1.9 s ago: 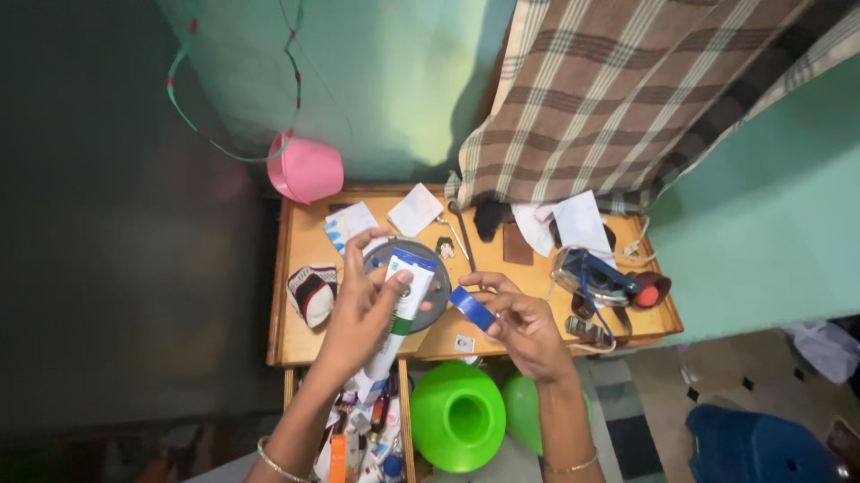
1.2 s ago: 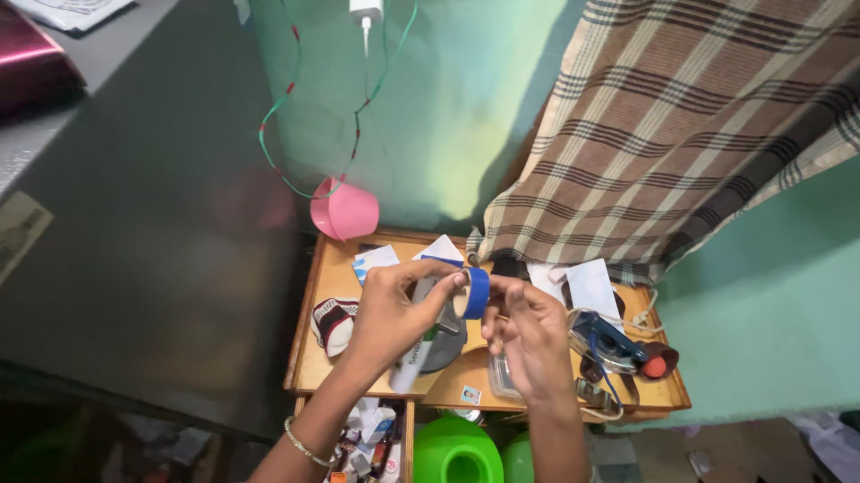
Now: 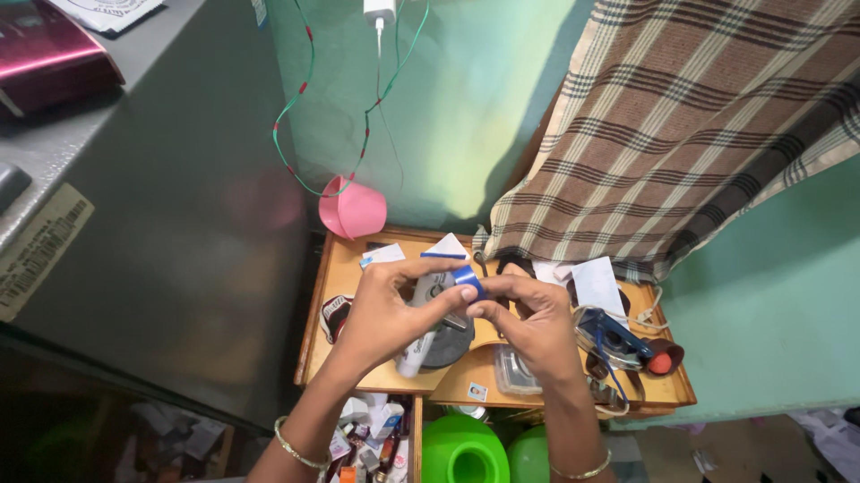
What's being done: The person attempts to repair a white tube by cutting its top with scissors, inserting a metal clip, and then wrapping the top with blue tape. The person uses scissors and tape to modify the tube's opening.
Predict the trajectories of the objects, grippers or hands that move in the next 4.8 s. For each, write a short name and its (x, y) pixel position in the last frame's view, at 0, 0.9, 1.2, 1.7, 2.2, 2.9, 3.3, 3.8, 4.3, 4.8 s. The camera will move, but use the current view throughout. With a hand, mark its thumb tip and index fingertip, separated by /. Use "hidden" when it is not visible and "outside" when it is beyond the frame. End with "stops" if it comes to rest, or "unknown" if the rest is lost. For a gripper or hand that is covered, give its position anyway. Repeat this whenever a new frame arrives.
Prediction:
white toothpaste tube: (426, 329) (423, 305) (428, 312) (422, 313) (421, 296) (436, 265) (433, 270) (431, 265) (434, 258) (431, 286)
roll of blue tape: (469, 283) (464, 269) (465, 267) (471, 259) (478, 256) (482, 251) (486, 254) (484, 257) (482, 245) (485, 252)
left hand: (465, 289)/(461, 266) (455, 269)/(455, 246) (446, 253)/(453, 247) (456, 269)/(450, 251) (463, 274)/(449, 256) (460, 267)/(454, 256) (473, 269)/(456, 249) (461, 275)/(453, 257) (452, 261)/(454, 244) (466, 264)/(466, 246)
right hand: (470, 312)/(469, 289) (470, 297)/(465, 266) (468, 295)/(461, 276) (470, 284)/(472, 260) (474, 281)/(474, 256) (473, 274)/(474, 253) (479, 278)/(483, 257) (484, 285)/(476, 265) (473, 269)/(471, 252) (475, 274)/(480, 254)

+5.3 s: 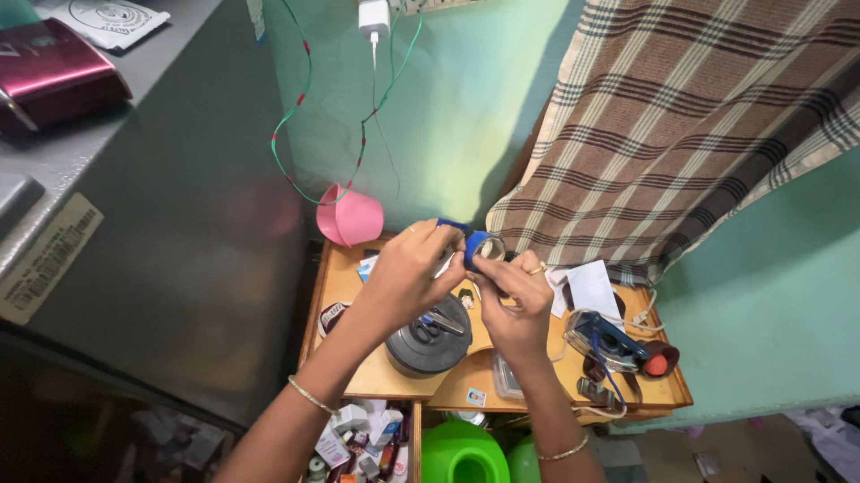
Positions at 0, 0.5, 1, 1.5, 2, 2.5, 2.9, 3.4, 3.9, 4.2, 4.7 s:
white toothpaste tube: (441, 262) (440, 266) (427, 248) (447, 263) (431, 310) (395, 323) (417, 342) (444, 346) stops
roll of blue tape: (484, 251) (481, 256) (467, 241) (487, 265) (459, 296) (452, 308) (525, 332) (506, 324) stops
left hand: (462, 260)/(454, 247) (457, 266)/(455, 248) (445, 248)/(441, 238) (466, 262)/(458, 247) (449, 272)/(444, 269) (435, 298)/(428, 290) (438, 318)/(434, 277) (458, 320)/(457, 299) (465, 324)/(463, 301) stops
right hand: (476, 273)/(476, 254) (474, 272)/(484, 253) (477, 269)/(477, 235) (495, 253)/(490, 249) (532, 275)/(512, 244) (459, 315)/(460, 302) (504, 332)/(504, 327) (473, 318)/(478, 309) (476, 314)/(481, 310) stops

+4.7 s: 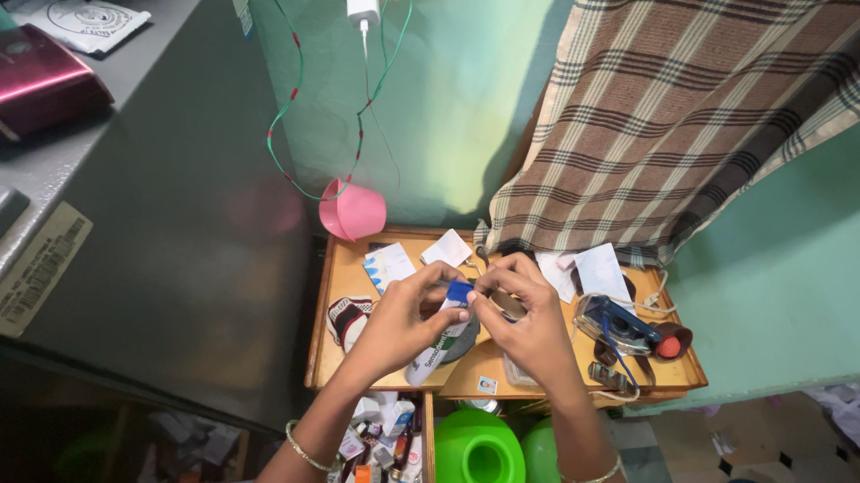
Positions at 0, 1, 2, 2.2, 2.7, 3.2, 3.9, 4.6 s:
white toothpaste tube: (439, 338) (437, 342) (445, 332) (439, 319) (437, 334) (440, 333) (435, 307) (426, 296)
roll of blue tape: (508, 307) (500, 303) (501, 294) (495, 288) (504, 295) (506, 298) (496, 274) (483, 263)
left hand: (465, 316)/(462, 288) (448, 299)/(446, 305) (441, 291)/(444, 281) (438, 274)/(440, 269) (433, 288)/(442, 279) (444, 296)/(449, 299) (438, 267)/(441, 261) (424, 256)/(413, 264)
right hand: (474, 299)/(479, 294) (464, 299)/(474, 290) (464, 286)/(477, 281) (458, 279)/(469, 276) (465, 292)/(475, 283) (466, 296)/(475, 285) (460, 264)/(470, 263) (443, 263)/(459, 255)

